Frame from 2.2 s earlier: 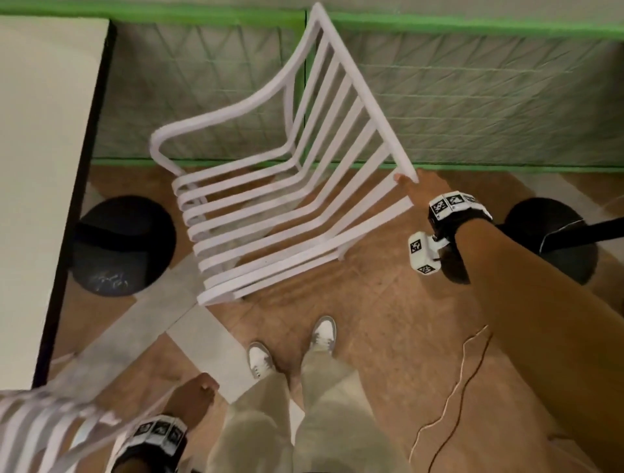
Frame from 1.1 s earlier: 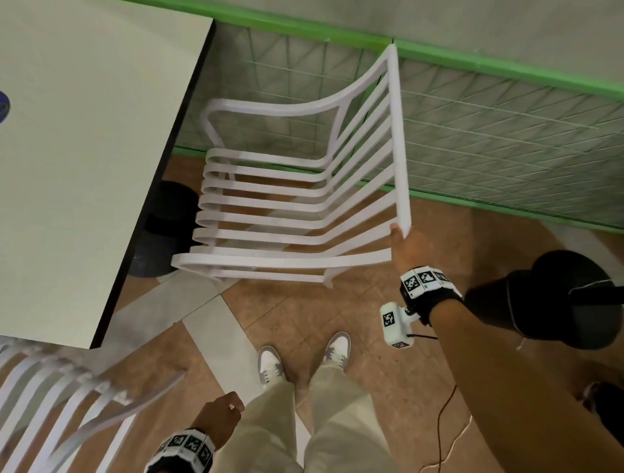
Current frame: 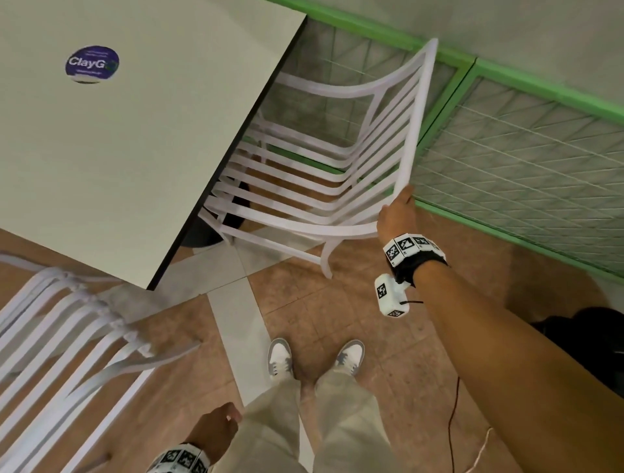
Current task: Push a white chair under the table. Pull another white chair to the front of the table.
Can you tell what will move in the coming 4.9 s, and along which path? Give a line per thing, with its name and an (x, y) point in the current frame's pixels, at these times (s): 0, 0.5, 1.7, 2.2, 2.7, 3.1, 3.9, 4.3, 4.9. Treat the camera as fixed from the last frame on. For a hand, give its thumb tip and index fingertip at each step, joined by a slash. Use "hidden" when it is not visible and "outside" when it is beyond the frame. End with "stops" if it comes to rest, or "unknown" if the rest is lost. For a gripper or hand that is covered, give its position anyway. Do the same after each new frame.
white slatted armchair: (330, 178) (266, 214) stops
white slatted armchair: (51, 371) (51, 371) (51, 371) (25, 384) outside outside hidden hidden hidden
right hand: (390, 207)/(415, 188) (394, 240)/(392, 233) unknown

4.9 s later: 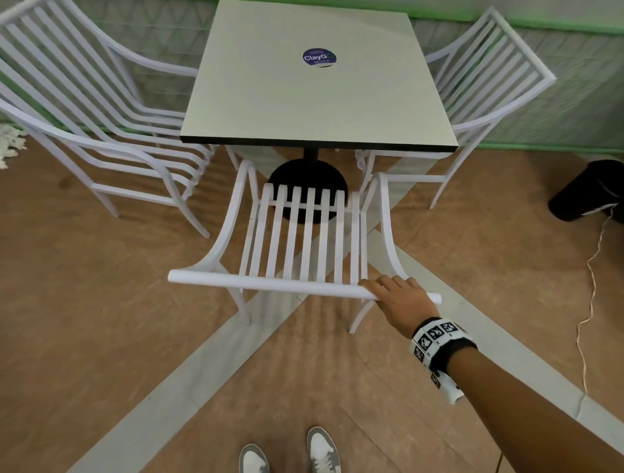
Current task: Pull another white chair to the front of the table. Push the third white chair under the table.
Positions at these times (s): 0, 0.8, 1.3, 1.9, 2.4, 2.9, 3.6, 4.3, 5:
white slatted armchair: (119, 125) (119, 125) (119, 125) (119, 125) (119, 125) (119, 125) (114, 116) (122, 125) (144, 124)

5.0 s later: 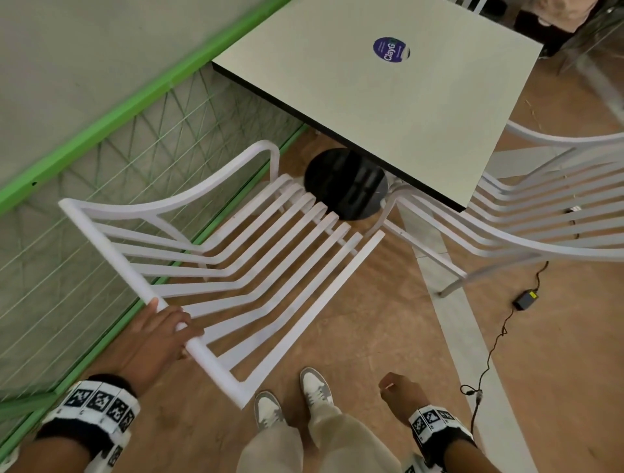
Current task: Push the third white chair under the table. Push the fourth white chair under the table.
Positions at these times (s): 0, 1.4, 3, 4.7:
white slatted armchair: (239, 268) (257, 228) (259, 223) (439, 212)
left hand: (170, 367)/(198, 338) (197, 271)/(184, 233) (219, 274)/(220, 255) (583, 343)/(600, 350)
right hand: (382, 392)/(379, 390) (266, 316)/(270, 308) (290, 318)/(289, 295) outside

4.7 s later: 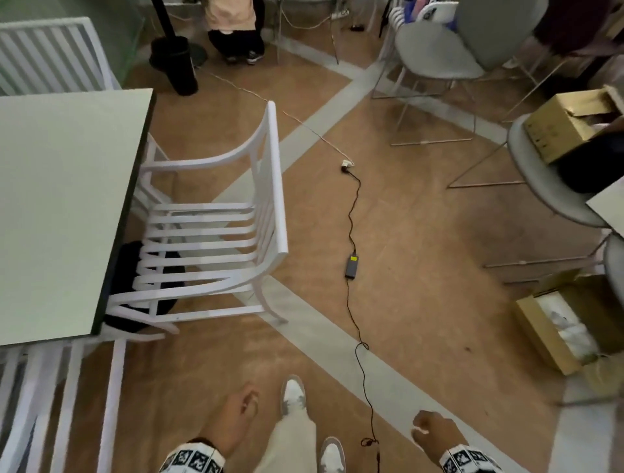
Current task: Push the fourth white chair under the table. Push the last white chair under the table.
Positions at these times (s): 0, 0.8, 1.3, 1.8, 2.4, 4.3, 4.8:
white slatted armchair: (216, 239) (216, 239) (234, 219) (238, 230) (223, 235) (196, 235) (196, 235)
left hand: (255, 399)/(267, 397) (316, 285)/(283, 266) (293, 239)/(276, 225) (304, 241)/(285, 225) (283, 235)/(268, 218) (263, 89)/(268, 82) unknown
right hand: (411, 435)/(415, 433) (291, 132)/(264, 114) (279, 126)/(268, 128) (285, 124)/(272, 127) (272, 124)/(261, 125) (302, 51)/(296, 48) unknown

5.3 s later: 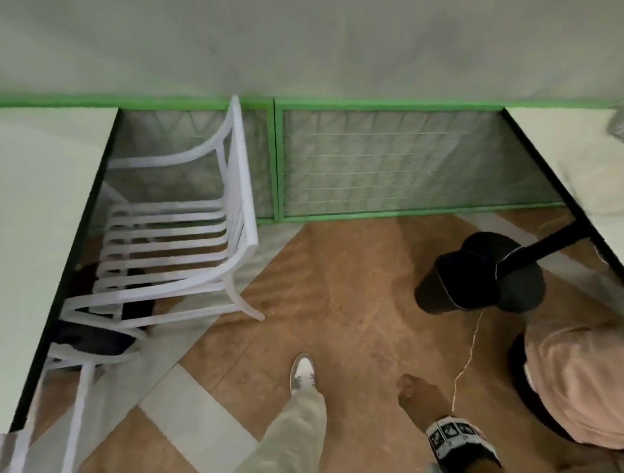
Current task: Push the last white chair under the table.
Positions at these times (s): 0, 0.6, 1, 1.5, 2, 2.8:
white slatted armchair: (190, 234) (190, 234) (196, 207) (195, 215) (208, 221) (206, 217)

